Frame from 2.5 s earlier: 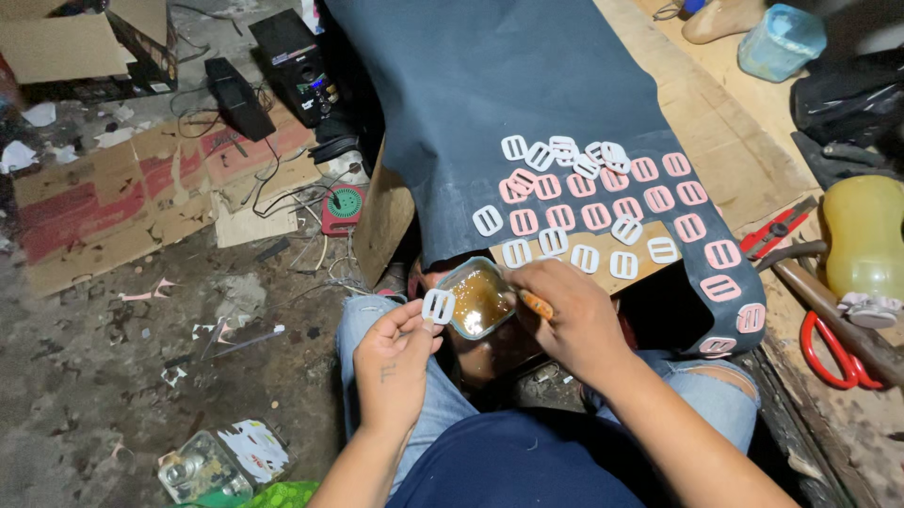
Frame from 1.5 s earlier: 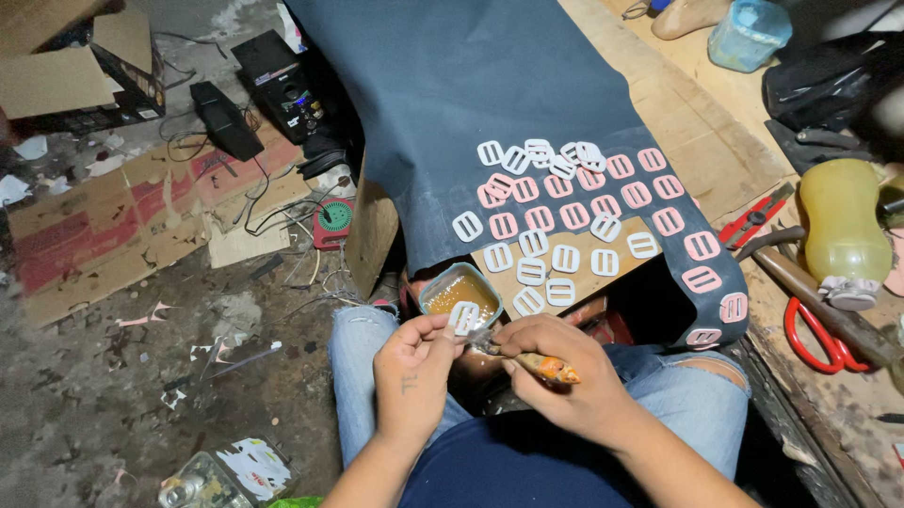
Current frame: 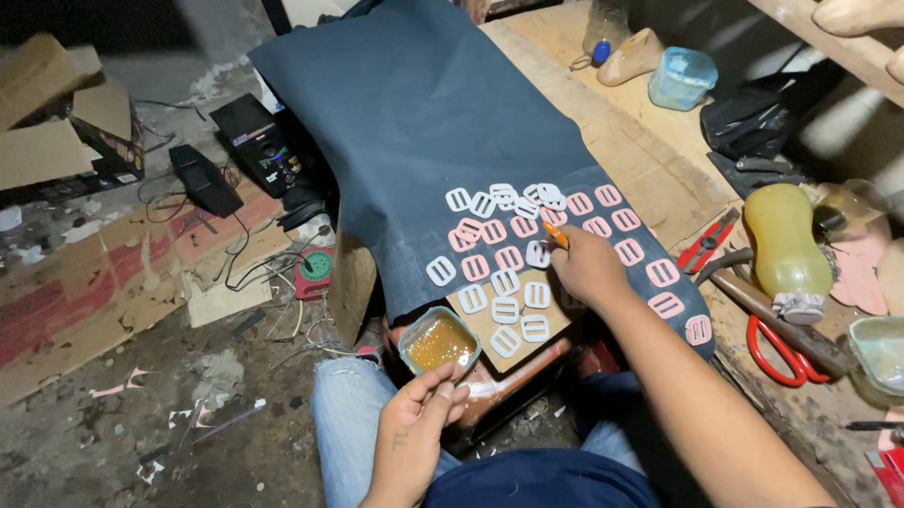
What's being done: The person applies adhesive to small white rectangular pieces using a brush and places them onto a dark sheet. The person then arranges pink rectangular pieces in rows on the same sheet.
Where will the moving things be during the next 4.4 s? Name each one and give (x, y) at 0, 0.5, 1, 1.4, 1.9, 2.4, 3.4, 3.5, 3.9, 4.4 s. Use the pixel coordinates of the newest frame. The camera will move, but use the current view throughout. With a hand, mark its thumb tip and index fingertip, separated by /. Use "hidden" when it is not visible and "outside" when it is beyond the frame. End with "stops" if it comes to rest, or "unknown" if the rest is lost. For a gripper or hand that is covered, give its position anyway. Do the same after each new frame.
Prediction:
orange-handled glue brush: (557, 234) (556, 193) (493, 386) (579, 350) (533, 374) (533, 371) (533, 382) (513, 402) (567, 368) (544, 383)
white slotted buckle piece: hidden hidden (463, 345) (462, 372) (476, 374) (488, 393) (475, 380) (476, 375) (469, 373) (469, 371)
white slotted buckle piece: hidden hidden hidden hidden hidden (461, 398) (449, 398) (449, 398) (440, 398) (437, 399)
left hand: (447, 387)/(455, 368) (427, 389)/(433, 376) (453, 362)/(479, 345) (461, 378)/(466, 359) (468, 385)/(470, 359) (481, 396)/(479, 384) (470, 386)/(472, 378) (473, 390)/(472, 374) (460, 386)/(459, 374) (461, 388)/(457, 379)
right hand: (554, 247)/(546, 233) (538, 209)/(551, 193) (483, 379)/(475, 354) (573, 343)/(550, 337) (511, 385)/(504, 361) (500, 397)/(496, 387) (504, 402)/(500, 392) (500, 422)/(497, 402) (567, 361)/(548, 342) (532, 393)/(529, 374)

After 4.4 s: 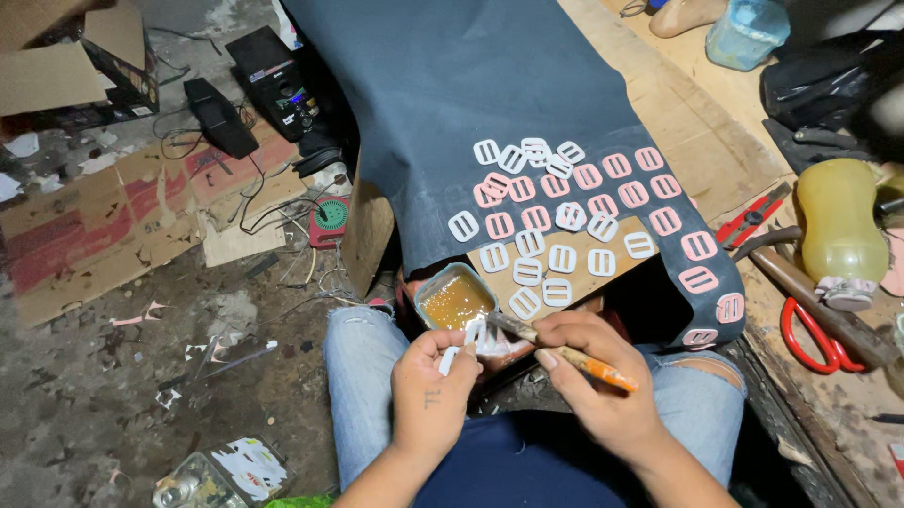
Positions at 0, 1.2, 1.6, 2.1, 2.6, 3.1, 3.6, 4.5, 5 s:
orange-handled glue brush: (562, 353) (572, 333) (644, 247) (682, 197) (484, 296) (539, 318) (551, 338) (536, 366) (555, 324)
white slotted buckle piece: (484, 334) (499, 344) (606, 256) (648, 213) stops
white slotted buckle piece: (449, 358) (459, 361) (475, 358) (469, 330) (429, 310) (435, 316) (461, 326) (468, 320) (506, 343)
left hand: (474, 350)/(470, 341) (478, 352)/(482, 347) (476, 361)/(472, 325) (458, 342)/(457, 321) (423, 333)/(419, 315) (426, 329)/(424, 314) (449, 340)/(446, 324) (453, 332)/(451, 322) (482, 354)/(490, 340)
right hand: (548, 362)/(547, 342) (552, 344)/(544, 328) (618, 252)/(629, 243) (656, 197)/(658, 201) (472, 311)/(478, 293) (523, 330)/(520, 303) (534, 347)/(533, 328) (523, 378)/(520, 361) (525, 341)/(522, 329)

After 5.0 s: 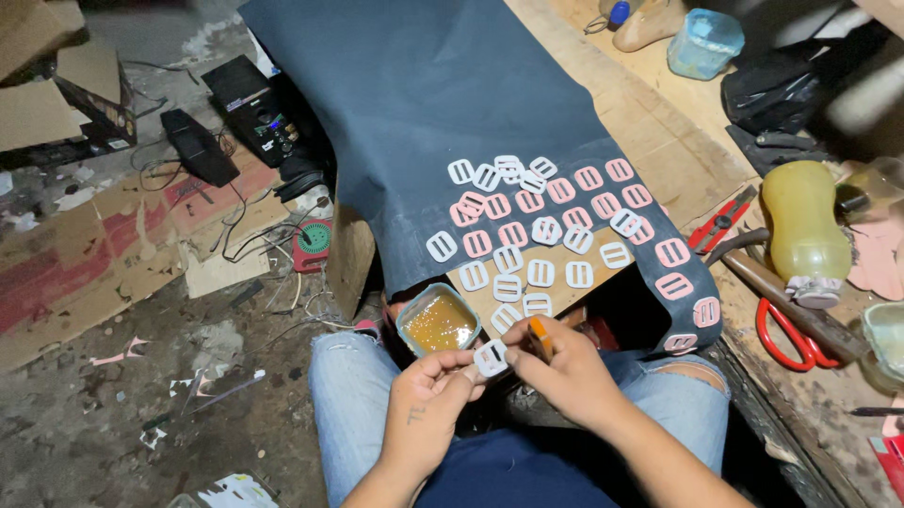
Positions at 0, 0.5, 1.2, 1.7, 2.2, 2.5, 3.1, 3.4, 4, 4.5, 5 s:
orange-handled glue brush: (540, 336) (604, 178) (556, 161) (531, 372) (543, 349) (524, 380) (529, 387) (569, 340) (587, 182) (536, 173) (548, 162)
white slotted buckle piece: (492, 358) (592, 207) stops
white slotted buckle piece: (542, 168) (542, 168) (545, 164) (457, 349) (467, 352) (465, 347) (462, 350) (476, 363) (563, 195) (561, 188) (559, 182)
left hand: (470, 371)/(478, 355) (443, 369)/(451, 353) (441, 369)/(449, 358) (458, 357)/(465, 330) (461, 367)/(466, 343) (461, 367)/(467, 336) (453, 357)/(463, 339) (459, 367)/(469, 350) (457, 367)/(457, 345) (455, 370)/(457, 353) (449, 370)/(451, 354)
right hand: (511, 355)/(507, 343) (604, 189)/(606, 170) (552, 169)/(550, 157) (506, 366)/(489, 345) (516, 357)/(520, 337) (504, 383)/(500, 363) (509, 388)/(508, 368) (542, 338)/(540, 342) (574, 200)/(574, 183) (534, 183)/(542, 165) (533, 180)/(548, 161)

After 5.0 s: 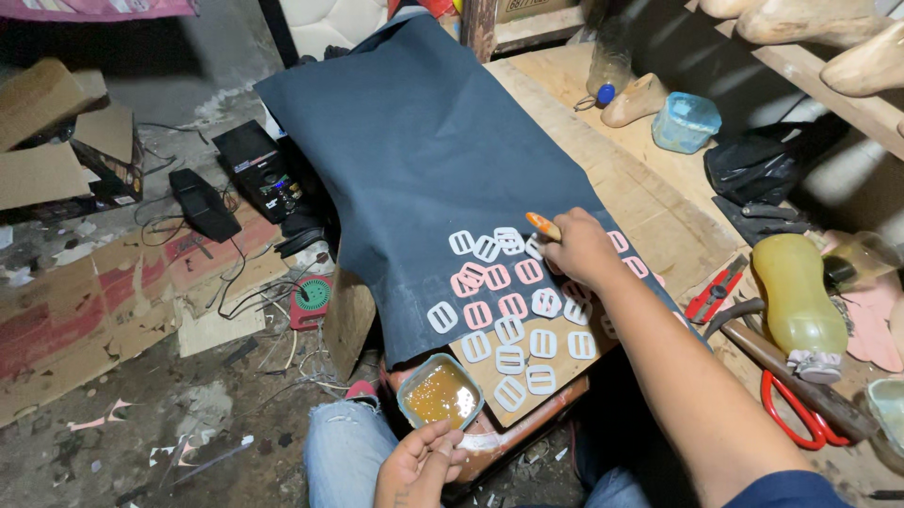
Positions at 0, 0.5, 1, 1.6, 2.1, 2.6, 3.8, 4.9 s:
orange-handled glue brush: (545, 227) (533, 235) (523, 422) (556, 457) (541, 371) (518, 376) stops
red utility knife: (716, 289) (716, 289) (716, 289) (716, 289) (716, 289) (716, 289) (715, 276) (546, 459)
white slotted buckle piece: hidden hidden (476, 421) (491, 464) (476, 446) (464, 458) (475, 446) (482, 445)
left hand: (449, 437)/(451, 419) (459, 442)/(461, 423) (461, 432)/(471, 411) (476, 450)/(488, 436) (475, 460)/(468, 411) (469, 469)/(453, 419) (459, 439)/(453, 422) (470, 431)/(474, 426)
right hand: (531, 244)/(544, 225) (520, 250)/(540, 235) (488, 437)/(493, 414) (516, 454)/(516, 448) (525, 375)/(525, 364) (567, 368)/(577, 343) (694, 262)/(722, 279) (560, 484)/(541, 429)

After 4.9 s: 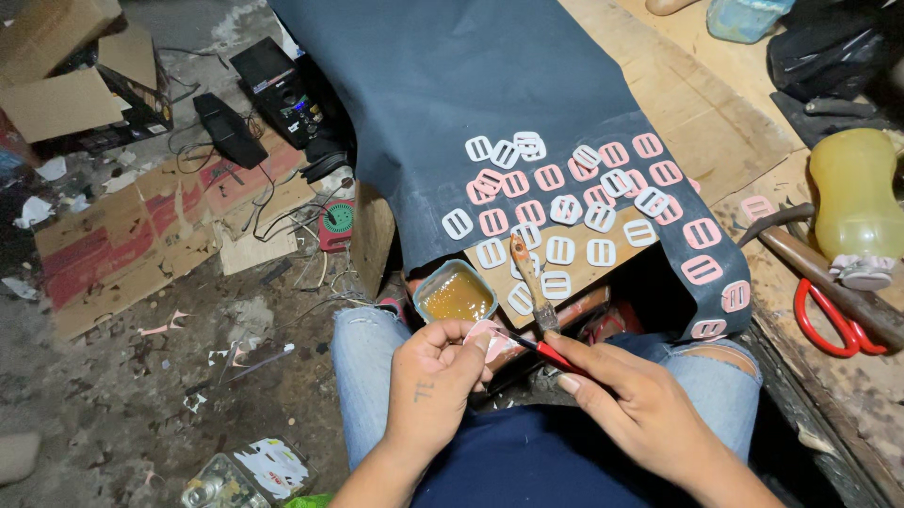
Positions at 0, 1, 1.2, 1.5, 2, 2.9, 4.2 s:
red utility knife: (551, 354) (546, 350) (544, 350) (539, 353) (596, 364) (620, 364) (757, 179)
white slotted buckle piece: (487, 339) (489, 344) (486, 343) (479, 343) (487, 327) (524, 356) (445, 334)
left hand: (483, 338)/(489, 334) (483, 339)/(491, 340) (482, 345)/(487, 344) (479, 344)/(481, 345) (479, 328)/(490, 321) (506, 346)/(520, 357) (435, 341)/(437, 324)
right hand: (570, 387)/(555, 337) (573, 385)/(547, 338) (573, 384)/(546, 336) (569, 397)/(542, 339) (562, 388)/(566, 361) (560, 394)/(570, 379) (531, 298)/(552, 276)

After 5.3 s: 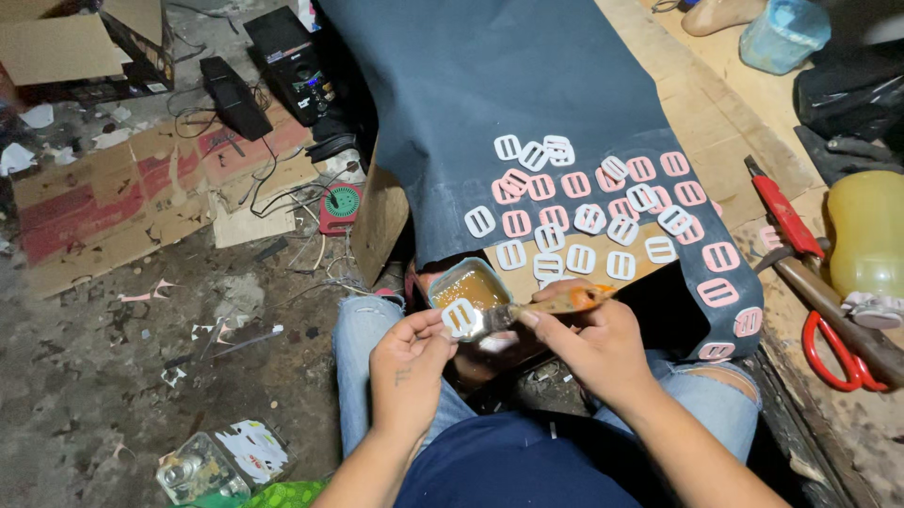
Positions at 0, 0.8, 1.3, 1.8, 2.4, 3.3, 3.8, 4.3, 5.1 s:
orange-handled glue brush: (554, 303) (543, 355) (551, 366) (550, 375) (557, 333) (607, 376) (608, 373) (610, 371) (492, 287)
white slotted buckle piece: (462, 319) (477, 323) (491, 334) (474, 329) (476, 327) (472, 199) (466, 184) (468, 181) (473, 178)
pink and white slotted buckle piece: (514, 182) (514, 182) (514, 182) (514, 182) (514, 182) (514, 182) (514, 182) (511, 185) (416, 320)
left hand: (444, 330)/(444, 314) (460, 335)/(464, 321) (470, 344)/(468, 322) (454, 331)/(441, 317) (461, 331)/(444, 322) (454, 198)/(461, 191) (452, 185)/(458, 162) (498, 188)/(493, 186) (405, 333)/(399, 308)
right hand: (533, 322)/(535, 306) (526, 366)/(524, 345) (545, 384)/(535, 369) (533, 385)/(532, 368) (539, 343)/(543, 328) (584, 381)/(588, 365) (596, 370)/(587, 368) (594, 366)/(585, 357) (491, 302)/(492, 278)

